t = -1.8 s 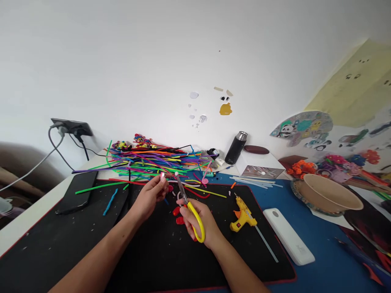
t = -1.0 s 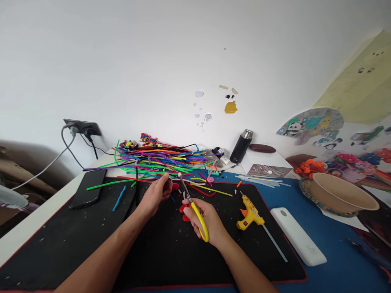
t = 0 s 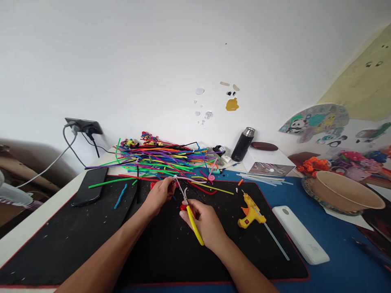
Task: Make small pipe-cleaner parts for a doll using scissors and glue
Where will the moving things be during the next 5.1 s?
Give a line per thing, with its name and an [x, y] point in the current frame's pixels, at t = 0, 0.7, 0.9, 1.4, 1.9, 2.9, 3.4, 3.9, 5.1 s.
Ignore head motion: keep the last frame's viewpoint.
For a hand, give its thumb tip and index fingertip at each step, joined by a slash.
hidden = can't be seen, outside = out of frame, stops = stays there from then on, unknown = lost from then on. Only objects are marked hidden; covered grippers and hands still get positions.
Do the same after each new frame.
right hand: [179, 214]/[180, 208] [187, 205]/[177, 212] [191, 203]/[179, 210] [182, 208]/[179, 206] [185, 208]/[186, 199] [184, 210]/[185, 202] [179, 212]/[178, 207] [196, 201]/[179, 207] [195, 202]/[178, 208]

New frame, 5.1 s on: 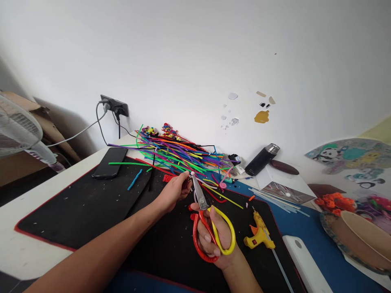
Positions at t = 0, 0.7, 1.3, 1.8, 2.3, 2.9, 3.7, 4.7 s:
scissors with red and yellow handles: [207, 219] [200, 214] [198, 215] [207, 218] [211, 216] [210, 217] [201, 225] [198, 227]
tiny pale pink pipe-cleaner piece: [192, 173] [194, 174] [191, 175] [195, 173] [200, 172] [198, 173] [188, 179] [164, 153]
left hand: [190, 172]/[186, 189] [188, 169]/[184, 187] [191, 171]/[186, 189] [190, 170]/[185, 188] [182, 177]/[180, 179] [191, 185]/[193, 181] [193, 177]/[186, 184] [171, 155]/[161, 164]
right hand: [212, 207]/[191, 208] [197, 213]/[197, 201] [191, 216]/[192, 205] [206, 209]/[191, 207] [212, 205]/[195, 205] [210, 206]/[193, 205] [200, 216]/[184, 215] [194, 232]/[179, 225]

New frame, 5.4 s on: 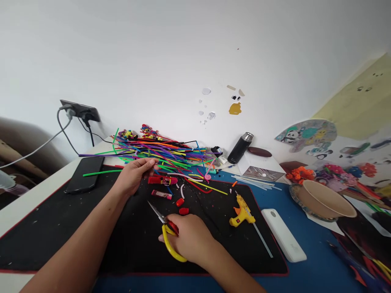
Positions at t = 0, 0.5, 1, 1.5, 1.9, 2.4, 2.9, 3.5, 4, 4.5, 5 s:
scissors with red and yellow handles: [167, 229] [160, 218] [168, 224] stops
tiny pale pink pipe-cleaner piece: [155, 164] [162, 169] [177, 177] [182, 182] [187, 186] [187, 188] [185, 190] [186, 190] [186, 191] [188, 190] [176, 177]
left hand: [157, 161]/[157, 163] [164, 167]/[165, 168] [177, 176]/[179, 174] [181, 181]/[180, 179] [188, 187]/[187, 185] [191, 191]/[190, 187] [187, 190]/[185, 185] [188, 190]/[185, 187] [187, 191]/[188, 188] [188, 189]/[187, 187] [179, 176]/[175, 175]
right hand: [159, 239]/[168, 232] [158, 223]/[164, 213] [165, 210]/[163, 206] [186, 180]/[183, 186] [189, 184]/[186, 189] [188, 188]/[185, 188] [187, 187]/[185, 189] [188, 187]/[187, 190] [188, 187]/[186, 190] [190, 185]/[188, 191] [182, 189]/[181, 195]

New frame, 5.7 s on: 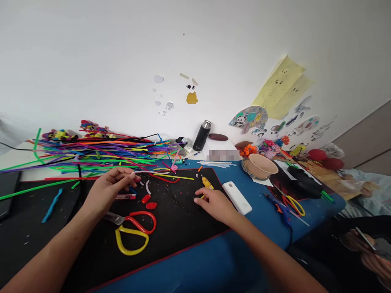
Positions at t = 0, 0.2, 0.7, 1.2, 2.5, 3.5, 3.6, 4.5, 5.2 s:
left hand: [138, 173]/[134, 175] [141, 174]/[137, 176] [196, 190]/[191, 191] [198, 190]/[194, 192] [194, 189]/[191, 191] [205, 189]/[202, 191] [201, 190]/[199, 191] [170, 193]/[172, 192] [173, 190]/[174, 194]
right hand: [196, 199]/[195, 196] [206, 208]/[201, 195] [202, 201]/[198, 193] [201, 203]/[192, 189] [196, 202]/[193, 189] [201, 200]/[200, 190] [201, 201]/[200, 192] [199, 205]/[195, 199] [199, 206]/[194, 200]

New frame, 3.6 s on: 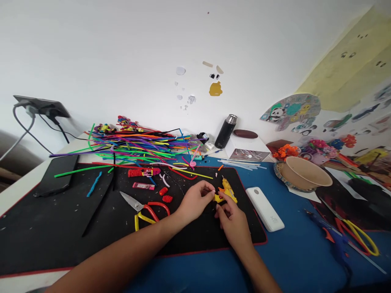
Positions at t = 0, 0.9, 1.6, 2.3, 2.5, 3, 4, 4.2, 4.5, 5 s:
left hand: [217, 192]/[215, 192] [185, 189]/[188, 188] [188, 186]/[189, 190] [181, 176]/[180, 175] [175, 175]/[175, 175] [171, 172]/[172, 177] [176, 177]/[175, 181] [176, 178]/[175, 181] [176, 179]/[174, 184] [176, 176]/[175, 177]
right hand: [217, 204]/[217, 193] [214, 207]/[210, 200] [214, 208]/[210, 201] [211, 200]/[205, 199] [187, 190]/[183, 188] [173, 175]/[171, 176] [174, 179]/[174, 182] [174, 180]/[175, 182] [174, 180]/[176, 183] [185, 172]/[181, 177]

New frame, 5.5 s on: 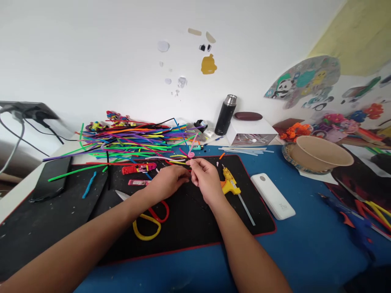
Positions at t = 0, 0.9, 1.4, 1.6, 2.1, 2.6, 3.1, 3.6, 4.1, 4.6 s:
scissors with red and yellow handles: [145, 216] [145, 216] [145, 216] [145, 216] [145, 216] [145, 216] [145, 216] [140, 214] [137, 216] [123, 227]
long pale pink pipe cleaner: [159, 157] [159, 157] [159, 157] [159, 157] [159, 157] [166, 157] [172, 157] [137, 145] [114, 169] [91, 204]
left hand: [187, 180]/[191, 182] [190, 177]/[192, 179] [194, 179]/[192, 180] [194, 178]/[192, 181] [189, 176]/[190, 174] [158, 154]/[161, 156] [166, 157]/[166, 159] [131, 151]/[130, 154] [112, 173]/[114, 175] [88, 205]/[99, 210]
right hand: [190, 159]/[187, 165] [197, 155]/[193, 162] [197, 155]/[193, 161] [196, 156]/[193, 162] [194, 158]/[191, 164] [191, 159]/[188, 165] [175, 172]/[174, 177] [148, 222]/[150, 203] [147, 225]/[146, 215] [125, 247]/[130, 230]

